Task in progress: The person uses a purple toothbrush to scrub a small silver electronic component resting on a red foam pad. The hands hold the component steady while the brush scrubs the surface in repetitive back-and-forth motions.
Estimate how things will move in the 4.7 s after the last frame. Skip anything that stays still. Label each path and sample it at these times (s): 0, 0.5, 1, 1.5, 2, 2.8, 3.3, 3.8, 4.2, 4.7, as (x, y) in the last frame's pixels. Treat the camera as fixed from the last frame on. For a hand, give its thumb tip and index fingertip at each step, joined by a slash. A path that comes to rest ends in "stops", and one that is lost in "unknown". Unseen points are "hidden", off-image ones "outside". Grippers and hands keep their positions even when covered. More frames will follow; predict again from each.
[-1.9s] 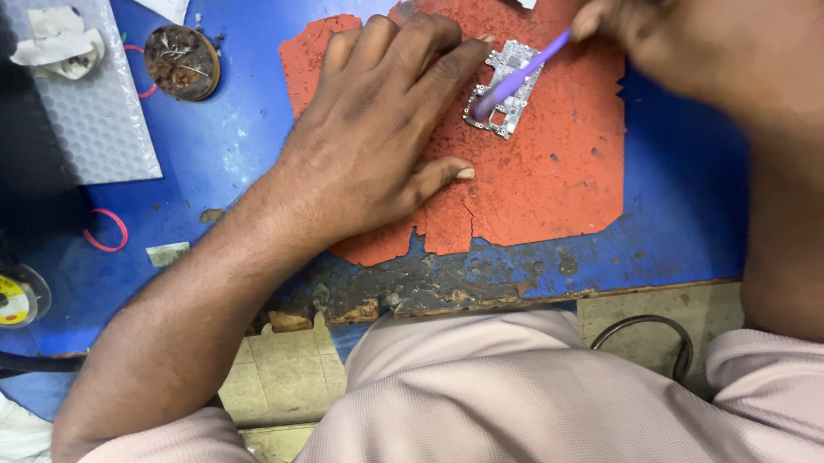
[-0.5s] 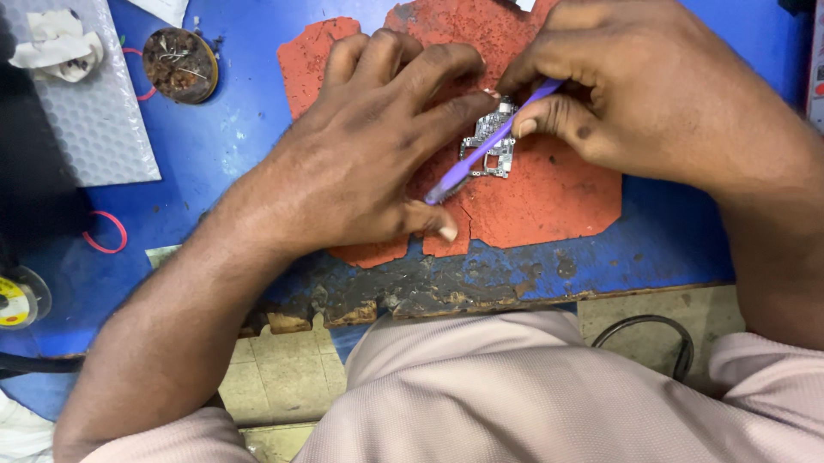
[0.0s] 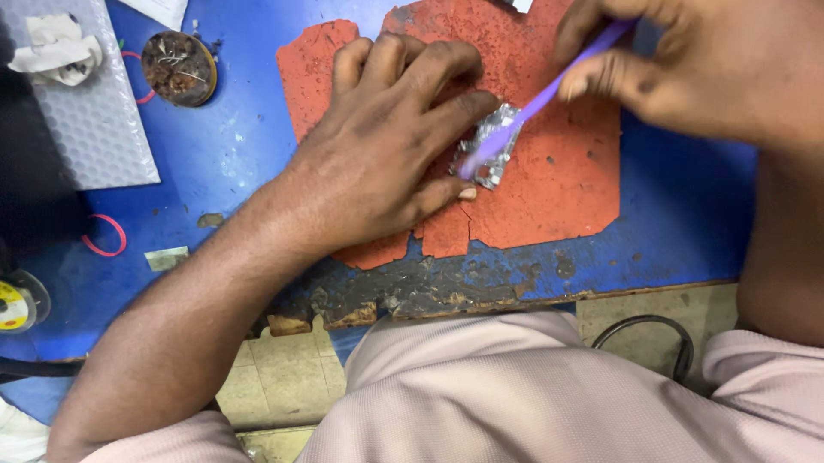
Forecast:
purple toothbrush: (541, 100) (529, 103) (516, 104) (503, 114) (516, 103) (523, 112) (513, 138) (529, 115) (508, 143) (513, 138)
small silver circuit board: (489, 145) (471, 173) stops
left hand: (458, 196)/(492, 100) (433, 221)/(477, 137) (434, 222)/(475, 124) (434, 224)/(485, 113) (434, 224)/(478, 123) (434, 224)/(476, 134) (429, 220)/(475, 136) stops
right hand: (555, 88)/(558, 68) (545, 71)/(555, 62) (541, 81)/(554, 69) (542, 69)/(551, 62) (549, 68)/(555, 63) (574, 66)/(557, 72) (564, 99)/(562, 92) (555, 85)/(559, 83) (560, 103)/(560, 99) (561, 107)/(559, 97)

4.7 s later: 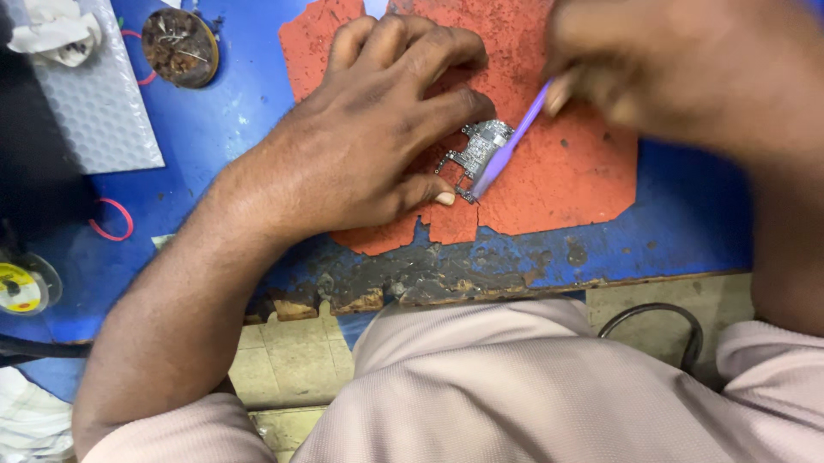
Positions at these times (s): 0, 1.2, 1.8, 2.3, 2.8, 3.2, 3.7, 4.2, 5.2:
purple toothbrush: (525, 122) (511, 107) (541, 75) (507, 119) (537, 80) (521, 103) (522, 107) (533, 98) (553, 92)
left hand: (437, 207)/(483, 119) (440, 213)/(499, 95) (439, 211)/(497, 101) (440, 217)/(483, 112) stops
right hand: (577, 89)/(574, 78) (560, 60)/(561, 54) (563, 31)/(569, 38) (556, 79)/(560, 64) (567, 46)/(566, 45) (567, 67)/(564, 50) (567, 69)/(573, 62) (563, 84)/(562, 69) (602, 44)/(580, 47)

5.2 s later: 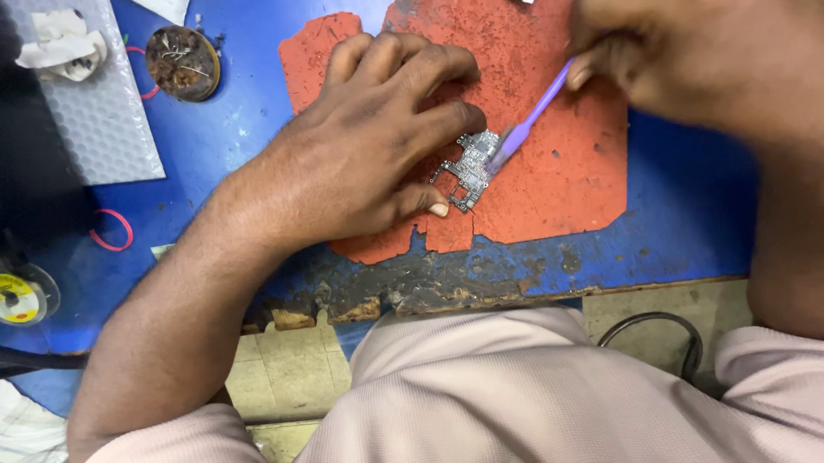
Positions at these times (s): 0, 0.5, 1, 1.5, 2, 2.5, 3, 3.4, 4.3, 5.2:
purple toothbrush: (545, 102) (506, 153) (538, 89) (500, 132) (525, 97) (500, 127) (524, 100) (536, 85) (511, 131) (523, 118)
right hand: (591, 55)/(569, 58) (565, 111)/(570, 102) (570, 64)/(562, 56) (549, 97)/(559, 87) (561, 59)/(554, 57) (550, 83)/(556, 73) (549, 66)/(551, 53) (571, 45)/(566, 33) (558, 95)/(553, 83) (571, 83)/(560, 76)

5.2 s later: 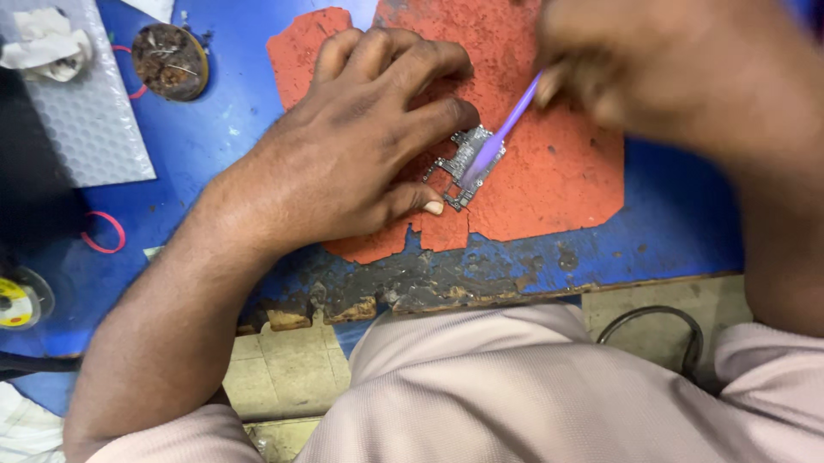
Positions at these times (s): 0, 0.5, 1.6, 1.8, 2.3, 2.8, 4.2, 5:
purple toothbrush: (516, 113) (512, 131) (529, 82) (498, 121) (525, 81) (494, 124) (533, 94) (508, 124)
right hand: (564, 76)/(553, 70) (565, 91)/(565, 82) (552, 52)/(547, 38) (544, 86)/(545, 69) (561, 35)/(552, 37) (544, 81)/(548, 71) (563, 64)/(552, 62) (557, 79)/(554, 67)

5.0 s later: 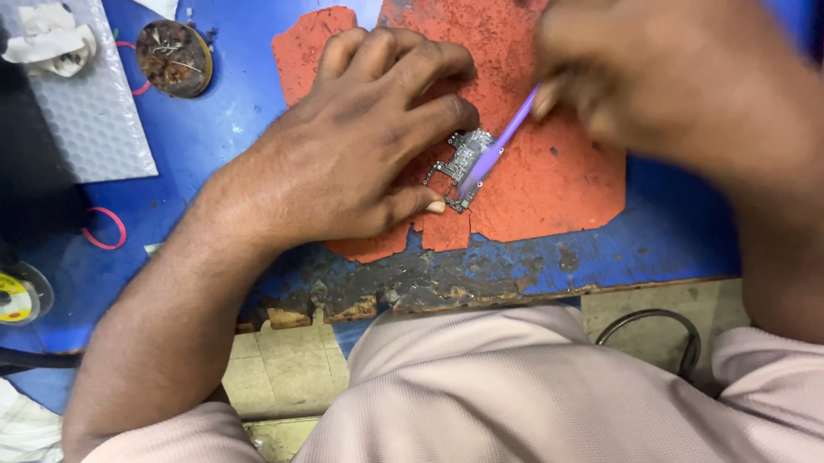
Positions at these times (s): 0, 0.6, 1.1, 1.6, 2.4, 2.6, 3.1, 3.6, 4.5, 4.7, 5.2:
purple toothbrush: (514, 125) (544, 85) (502, 127) (523, 91) (501, 111) (522, 83) (490, 124) (528, 81) (498, 128) (524, 90) (504, 126)
left hand: (432, 215)/(469, 122) (435, 211)/(471, 125) (429, 213)/(471, 125) (432, 218)/(469, 127) (430, 217)/(474, 121) (422, 214)/(480, 110) (424, 220)/(482, 106) (422, 210)/(474, 118) (426, 213)/(472, 125) stops
right hand: (563, 80)/(561, 68) (576, 56)/(562, 49) (542, 86)/(555, 70) (552, 59)/(550, 49) (547, 63)/(547, 58) (557, 56)/(553, 43) (528, 93)/(554, 74) (564, 53)/(555, 52) (546, 91)/(551, 78) (557, 56)/(559, 51) (552, 85)/(552, 73)

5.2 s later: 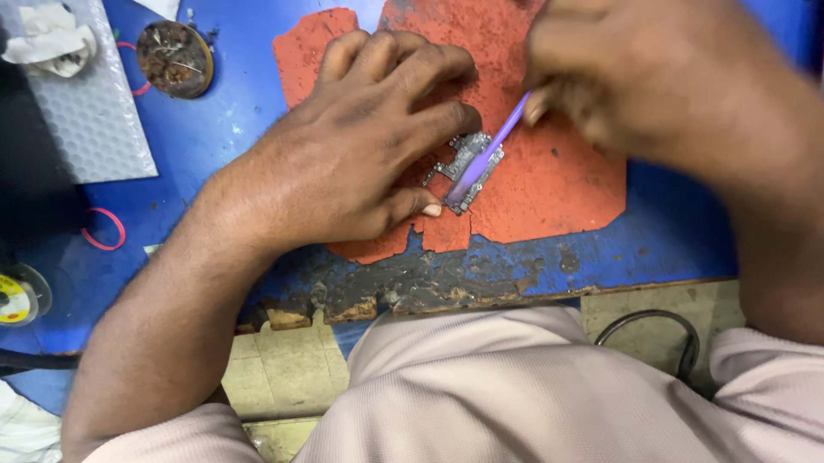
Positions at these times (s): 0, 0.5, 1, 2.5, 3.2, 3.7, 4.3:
purple toothbrush: (506, 129) (532, 106) (501, 155) (527, 84) (528, 87) (493, 129) (497, 135)
left hand: (425, 220)/(469, 130) (427, 216)/(471, 128) (421, 213)/(470, 128) (422, 214)/(481, 110) (425, 218)/(478, 119) (427, 220)/(477, 124) (422, 216)/(474, 128)
right hand: (554, 89)/(554, 77) (562, 73)/(574, 63) (564, 115)/(557, 104) (552, 64)/(557, 46) (552, 57)/(563, 41) (539, 97)/(550, 83) (556, 95)/(560, 83)

